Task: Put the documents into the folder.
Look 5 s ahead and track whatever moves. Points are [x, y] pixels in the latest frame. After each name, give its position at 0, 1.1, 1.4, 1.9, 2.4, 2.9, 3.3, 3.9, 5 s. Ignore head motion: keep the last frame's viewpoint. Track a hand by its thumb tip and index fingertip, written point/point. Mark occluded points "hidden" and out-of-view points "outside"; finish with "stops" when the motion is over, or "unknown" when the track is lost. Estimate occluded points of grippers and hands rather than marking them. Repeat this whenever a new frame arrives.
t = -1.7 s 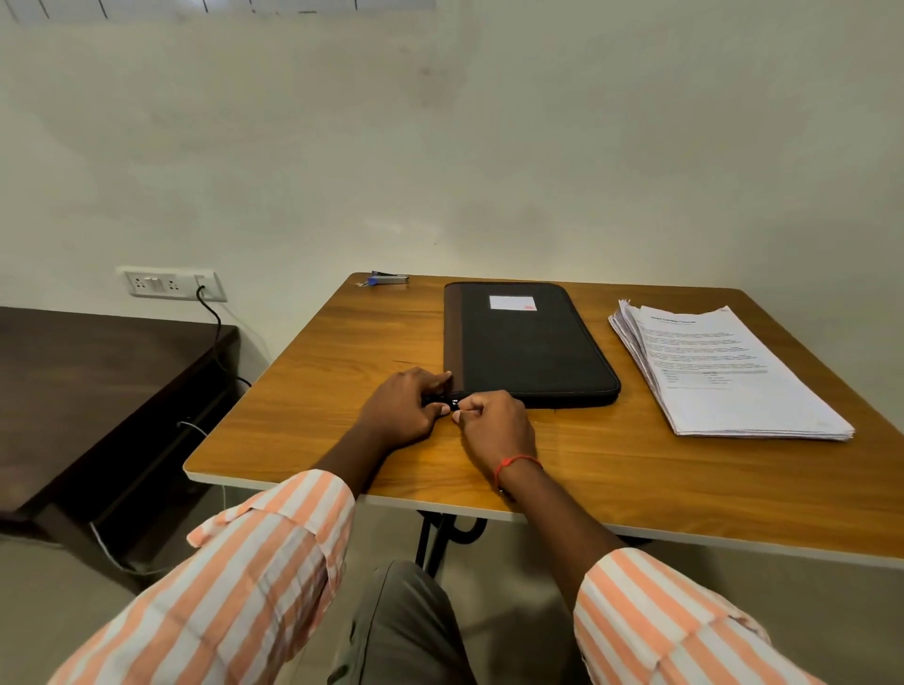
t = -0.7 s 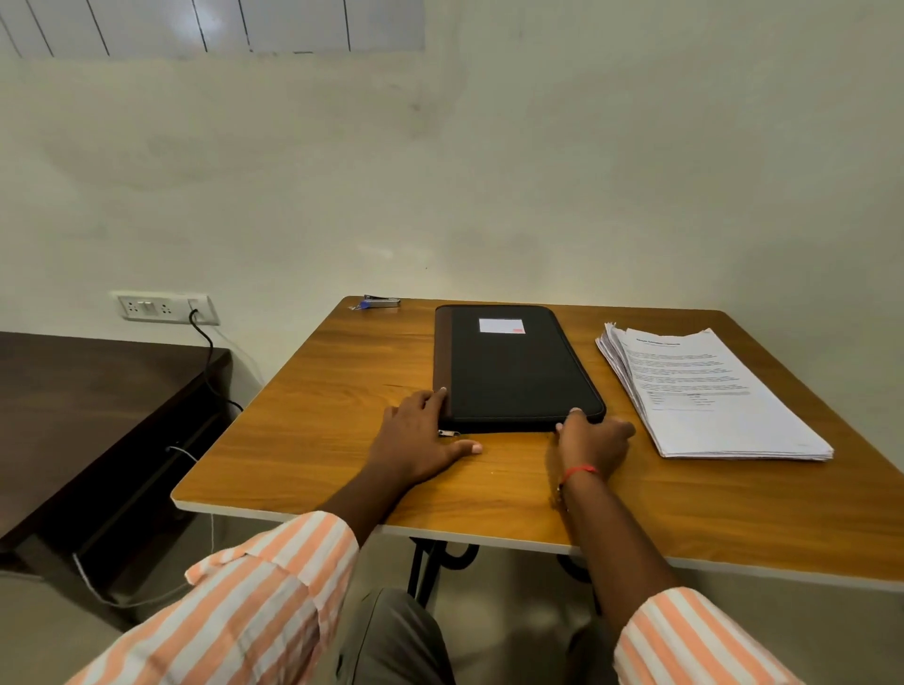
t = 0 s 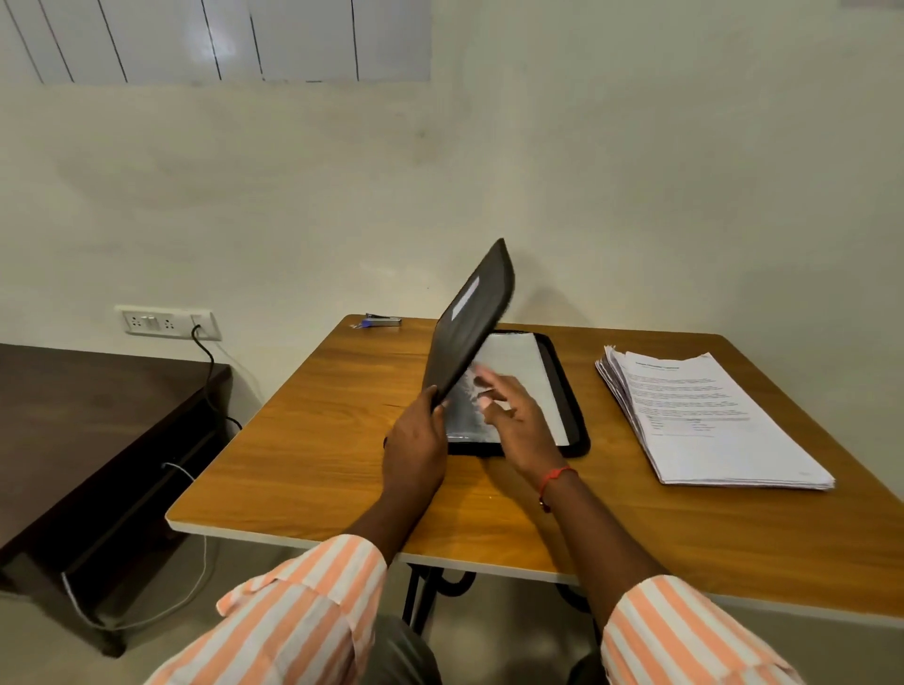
black zippered document folder: [494, 367] [452, 397] [450, 404] [438, 407] [430, 410] [429, 413] [418, 417] stops
left hand: [443, 403]/[439, 386] [414, 415]/[371, 382] [449, 425]/[417, 404] [415, 432]/[390, 409] [485, 447]/[464, 413] [472, 465]/[460, 423] [518, 453]/[495, 424] [494, 411]/[485, 408] [507, 427]/[499, 424]
right hand: [483, 399]/[476, 366] [500, 477]/[524, 489] [492, 457]/[502, 478] [498, 462]/[511, 464] [482, 452]/[491, 467] [524, 459]/[558, 449] [534, 446]/[543, 465] [537, 437]/[530, 427] [534, 427]/[528, 405]

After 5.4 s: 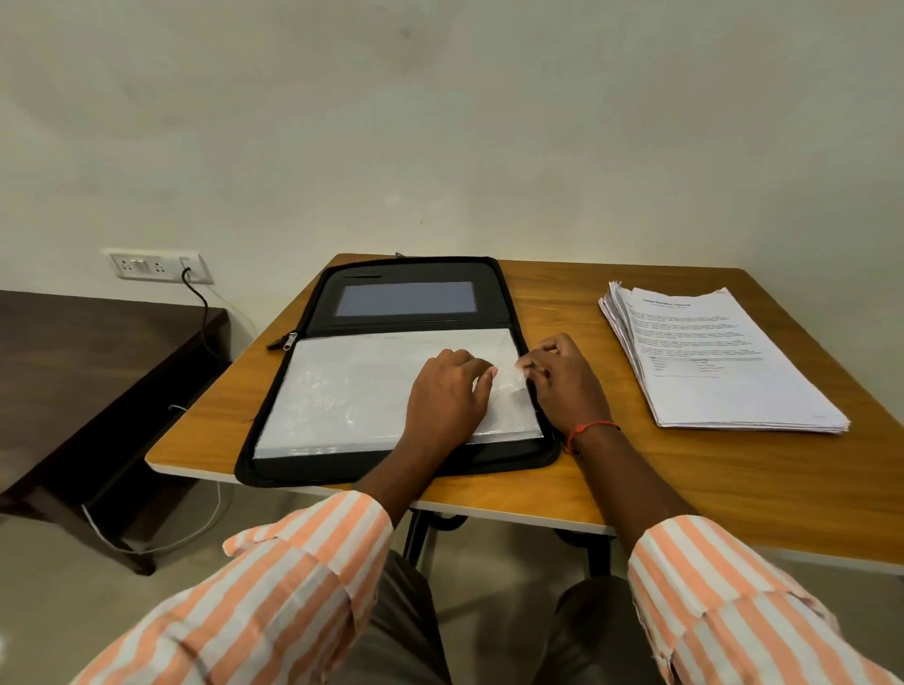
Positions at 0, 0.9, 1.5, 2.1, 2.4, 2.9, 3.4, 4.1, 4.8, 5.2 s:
bundle of printed documents (education transcript): [715, 354] [721, 356] [707, 374] [691, 375] [682, 373] [652, 317] [618, 295] [633, 301] [623, 310] [621, 290]
left hand: [489, 367]/[484, 364] [496, 372]/[487, 369] [519, 375]/[512, 357] [644, 371]/[643, 371] [621, 363]/[613, 357] [580, 325]/[577, 312] [536, 237]/[538, 240] [543, 225]/[544, 239] [554, 232]/[556, 221] [537, 262]/[532, 262]
right hand: [532, 366]/[522, 365] [649, 371]/[647, 370] [639, 363]/[648, 376] [712, 365]/[768, 362] [709, 366]/[747, 390] [702, 323]/[701, 315] [678, 285]/[679, 265] [710, 288]/[714, 272] [673, 303]/[678, 285] [651, 306]/[663, 285]

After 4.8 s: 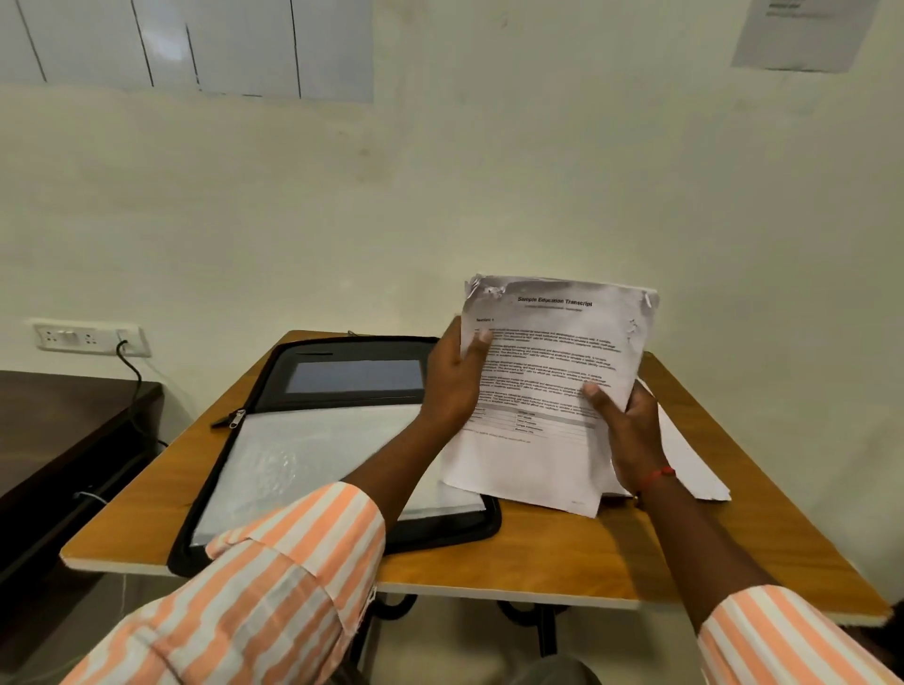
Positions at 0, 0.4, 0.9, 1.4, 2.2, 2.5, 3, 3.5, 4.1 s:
bundle of printed documents (education transcript): [544, 393] [542, 376] [464, 482] [620, 400] [564, 433] [565, 446] [554, 445] [548, 433] [533, 427]
left hand: [488, 326]/[490, 317] [476, 349]/[472, 348] [452, 416]/[460, 414] [464, 429]/[448, 431] [429, 422]/[431, 426] [443, 417]/[443, 424] [431, 389]/[439, 392] [452, 386]/[448, 393] [448, 480]/[445, 439]
right hand: [586, 384]/[590, 370] [570, 387]/[578, 370] [550, 425]/[535, 420] [649, 441]/[660, 432] [620, 452]/[630, 440] [631, 462]/[630, 450] [629, 457]/[604, 439] [607, 429]/[595, 415] [586, 415]/[586, 412]

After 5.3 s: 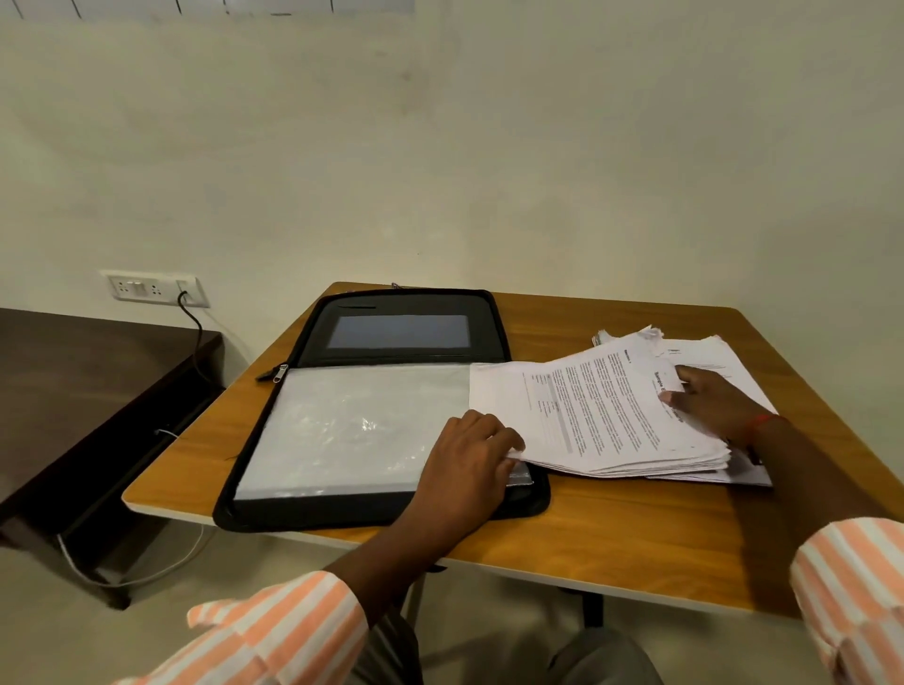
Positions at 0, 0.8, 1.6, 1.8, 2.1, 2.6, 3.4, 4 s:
bundle of printed documents (education transcript): [593, 410] [570, 411] [569, 405] [569, 415] [575, 410] [555, 406] [421, 416] [405, 416]
right hand: [660, 393]/[650, 381] [517, 396]/[502, 385] [487, 391]/[485, 373] [592, 355]/[593, 364] [644, 384]/[662, 398] [631, 390]/[629, 378] [526, 396]/[522, 396] [515, 400]/[522, 409]

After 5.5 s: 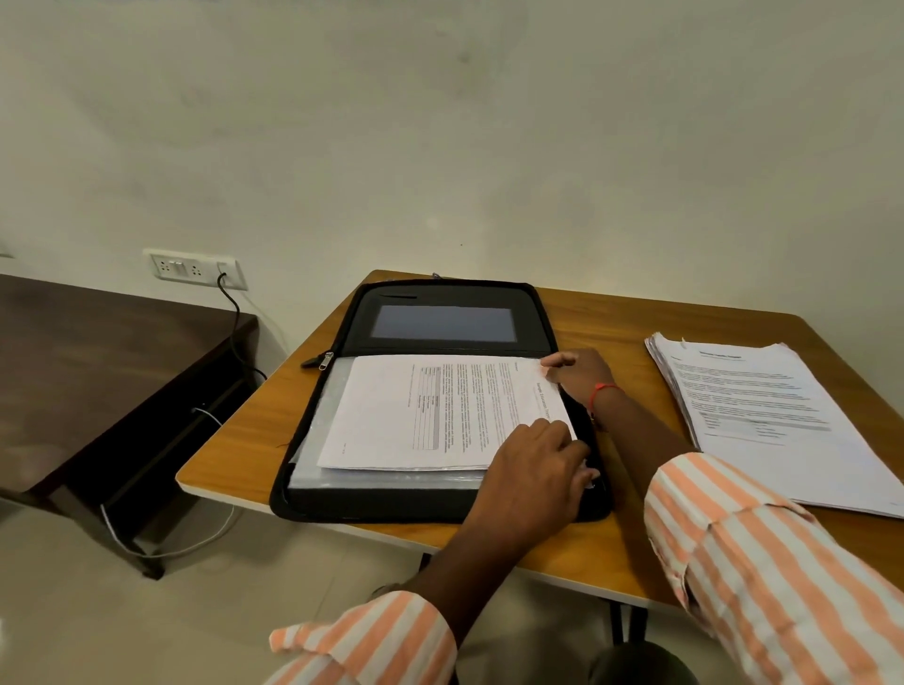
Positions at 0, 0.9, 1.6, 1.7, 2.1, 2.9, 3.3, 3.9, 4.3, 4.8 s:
bundle of printed documents (education transcript): [446, 411] [443, 416] [440, 416] [441, 414] [450, 364] [444, 320] [444, 332] stops
left hand: [596, 464]/[586, 450] [595, 465]/[582, 446] [546, 429]/[544, 424] [548, 405]/[547, 403] [577, 390]/[585, 369] [482, 395]/[448, 365] [479, 404]/[446, 373] [576, 454]/[554, 424] [576, 456]/[555, 430] [577, 457]/[556, 431]
right hand: [548, 372]/[539, 368] [566, 381]/[560, 388] [570, 394]/[562, 395] [574, 406]/[558, 377] [561, 352]/[555, 343] [489, 341]/[496, 338] [547, 346]/[541, 334] [681, 401]/[696, 389] [685, 392]/[702, 386] [684, 378]/[686, 384]

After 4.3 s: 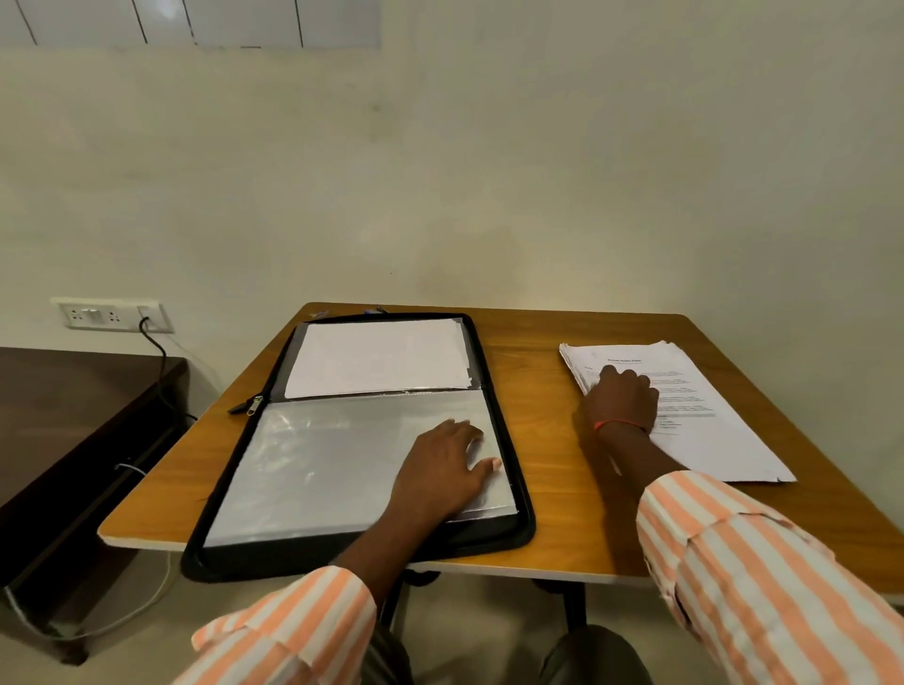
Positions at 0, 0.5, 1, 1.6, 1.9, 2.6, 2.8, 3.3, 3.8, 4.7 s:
bundle of printed documents (report): [672, 407] [673, 409] [664, 407] [662, 407] [664, 411] [498, 465] [480, 458] [425, 341] [412, 338] [432, 454]
left hand: [500, 455]/[482, 435] [500, 456]/[483, 435] [502, 454]/[486, 433] [498, 454]/[483, 420] [499, 453]/[483, 420] [450, 413]/[460, 413] [424, 429]/[439, 415] [354, 316]/[363, 326] [341, 339]/[341, 330] [407, 404]/[399, 399]
right hand: [592, 389]/[606, 382] [592, 377]/[595, 382] [590, 354]/[577, 339] [584, 336]/[584, 336] [593, 320]/[595, 325] [459, 332]/[461, 329] [460, 315]/[467, 315] [473, 349]/[469, 329] [440, 363]/[446, 345] [512, 418]/[501, 404]

